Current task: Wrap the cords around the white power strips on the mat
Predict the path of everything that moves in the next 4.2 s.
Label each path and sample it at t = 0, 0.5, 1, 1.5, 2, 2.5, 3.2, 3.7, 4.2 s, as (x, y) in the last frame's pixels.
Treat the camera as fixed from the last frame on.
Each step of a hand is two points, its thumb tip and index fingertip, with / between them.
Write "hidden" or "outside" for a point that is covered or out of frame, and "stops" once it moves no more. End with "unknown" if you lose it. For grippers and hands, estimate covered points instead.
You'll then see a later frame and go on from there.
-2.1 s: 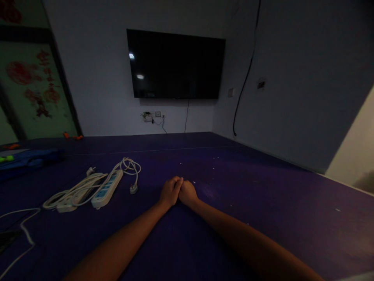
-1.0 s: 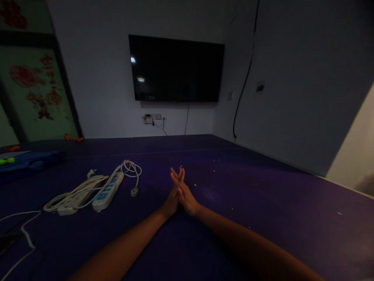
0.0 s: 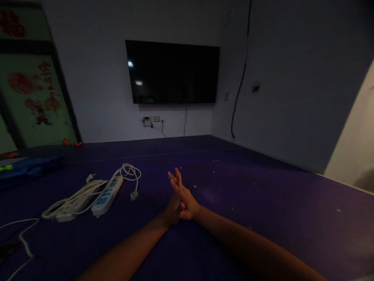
white power strip with blue sockets and cord: (108, 194) (108, 194) (108, 194) (108, 194) (108, 194) (108, 194) (108, 191) (126, 177) (152, 172)
left hand: (182, 205)/(186, 177) (181, 198)/(183, 174) (164, 184)/(155, 172) (131, 181)/(120, 176) (101, 190)/(84, 188) (122, 187)/(116, 180) (115, 197)/(105, 196) (128, 185)/(120, 176) (151, 186)/(145, 174)
right hand: (178, 221)/(168, 180) (177, 212)/(166, 181) (172, 187)/(173, 174) (183, 181)/(186, 188) (196, 178)/(195, 191) (188, 178)/(185, 189) (184, 179)/(185, 190) (184, 179)/(184, 190) (188, 175)/(181, 181)

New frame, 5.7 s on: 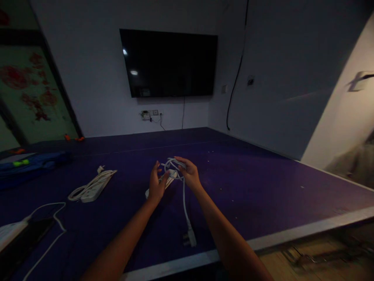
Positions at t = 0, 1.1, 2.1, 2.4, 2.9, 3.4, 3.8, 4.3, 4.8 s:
left hand: (167, 172)/(159, 162) (170, 172)/(169, 175) (154, 168)/(154, 177) (158, 169)/(157, 176) (163, 171)/(161, 177) (155, 169)/(155, 175) (159, 169)/(158, 171) stops
right hand: (178, 166)/(176, 160) (182, 169)/(177, 166) (182, 167)/(183, 163) (183, 170)/(181, 156) (177, 172)/(172, 167) (200, 164)/(200, 164) (198, 163)/(195, 165) (188, 170)/(189, 163) (185, 166)/(182, 165)

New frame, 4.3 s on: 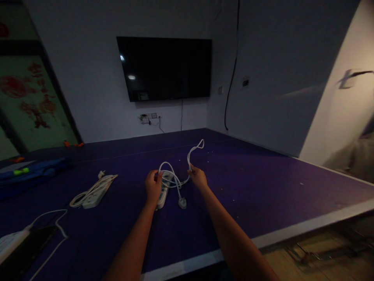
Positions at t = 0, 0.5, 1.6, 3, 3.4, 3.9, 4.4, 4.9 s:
white power strip with blue sockets and cord: (164, 190) (164, 190) (165, 187) (168, 180) (164, 177) (152, 174) stops
left hand: (162, 172)/(160, 173) (161, 172)/(161, 173) (170, 185)/(160, 170) (169, 187)/(173, 173) (166, 182)/(166, 169) (156, 176)/(151, 167) stops
right hand: (189, 171)/(189, 164) (185, 167)/(183, 166) (197, 168)/(209, 156) (192, 170)/(181, 158) (205, 161)/(207, 163) (221, 174)/(215, 171) unknown

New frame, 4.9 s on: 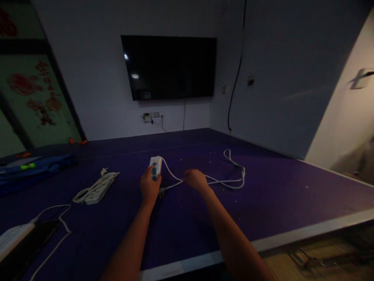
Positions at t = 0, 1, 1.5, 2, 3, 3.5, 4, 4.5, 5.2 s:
white power strip with blue sockets and cord: (154, 173) (140, 173) (110, 167) (133, 145) (167, 138) (169, 135) (161, 132) (174, 135) (161, 135)
left hand: (158, 174)/(153, 166) (143, 172)/(136, 168) (104, 167)/(97, 169) (127, 136)/(126, 136) (166, 148)/(168, 132) (175, 151)/(167, 126) (158, 142)/(150, 129) (173, 152)/(167, 140) (161, 144)/(153, 135)
right hand: (185, 180)/(185, 177) (202, 160)/(200, 160) (241, 166)/(239, 163) (229, 156)/(230, 157) (181, 131)/(182, 125) (178, 131)/(180, 122) (175, 137)/(178, 124) (192, 125)/(187, 130) (178, 156)/(177, 144)

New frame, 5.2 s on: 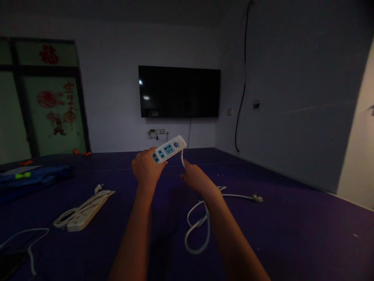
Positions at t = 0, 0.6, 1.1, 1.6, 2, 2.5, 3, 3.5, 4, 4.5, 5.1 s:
white power strip with blue sockets and cord: (165, 151) (155, 160) (168, 168) (176, 169) (176, 150) (148, 149) (155, 152) (169, 157) (167, 160) (180, 169) (185, 171)
left hand: (165, 162)/(158, 152) (147, 165)/(151, 155) (154, 168)/(165, 159) (163, 173)/(170, 160) (175, 166)/(167, 149) (151, 158)/(139, 150) (149, 160)/(148, 148) (158, 163)/(166, 149) (155, 166)/(163, 153) (165, 169)/(176, 158) (175, 182)/(177, 161)
right hand: (183, 177)/(183, 164) (179, 180)/(172, 180) (193, 154)/(190, 157) (192, 154)/(189, 160) (184, 157)/(180, 162) (175, 181)/(168, 176) (175, 167)/(176, 169) (187, 160)/(186, 161) (176, 168)/(175, 169) (190, 159)/(190, 162) (194, 155)/(189, 161)

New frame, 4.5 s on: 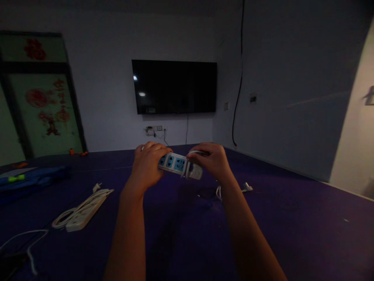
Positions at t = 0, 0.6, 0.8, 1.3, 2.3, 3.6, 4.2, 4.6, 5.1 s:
white power strip with blue sockets and cord: (177, 165) (183, 166) (179, 155) (172, 144) (137, 135) (114, 140) (94, 141) (127, 137) (145, 143)
left hand: (162, 165)/(173, 154) (173, 178)/(174, 157) (175, 170)/(169, 149) (170, 157)/(161, 145) (147, 144)/(132, 141) (135, 142)/(117, 140) (123, 141)/(91, 138) (142, 148)/(121, 139) (149, 154)/(133, 141)
right hand: (187, 154)/(187, 157) (191, 150)/(186, 156) (190, 148)/(187, 154) (183, 166)/(180, 152) (204, 149)/(206, 149) (185, 190)/(179, 186) (175, 199)/(175, 198) (190, 147)/(185, 148) (214, 134)/(204, 134)

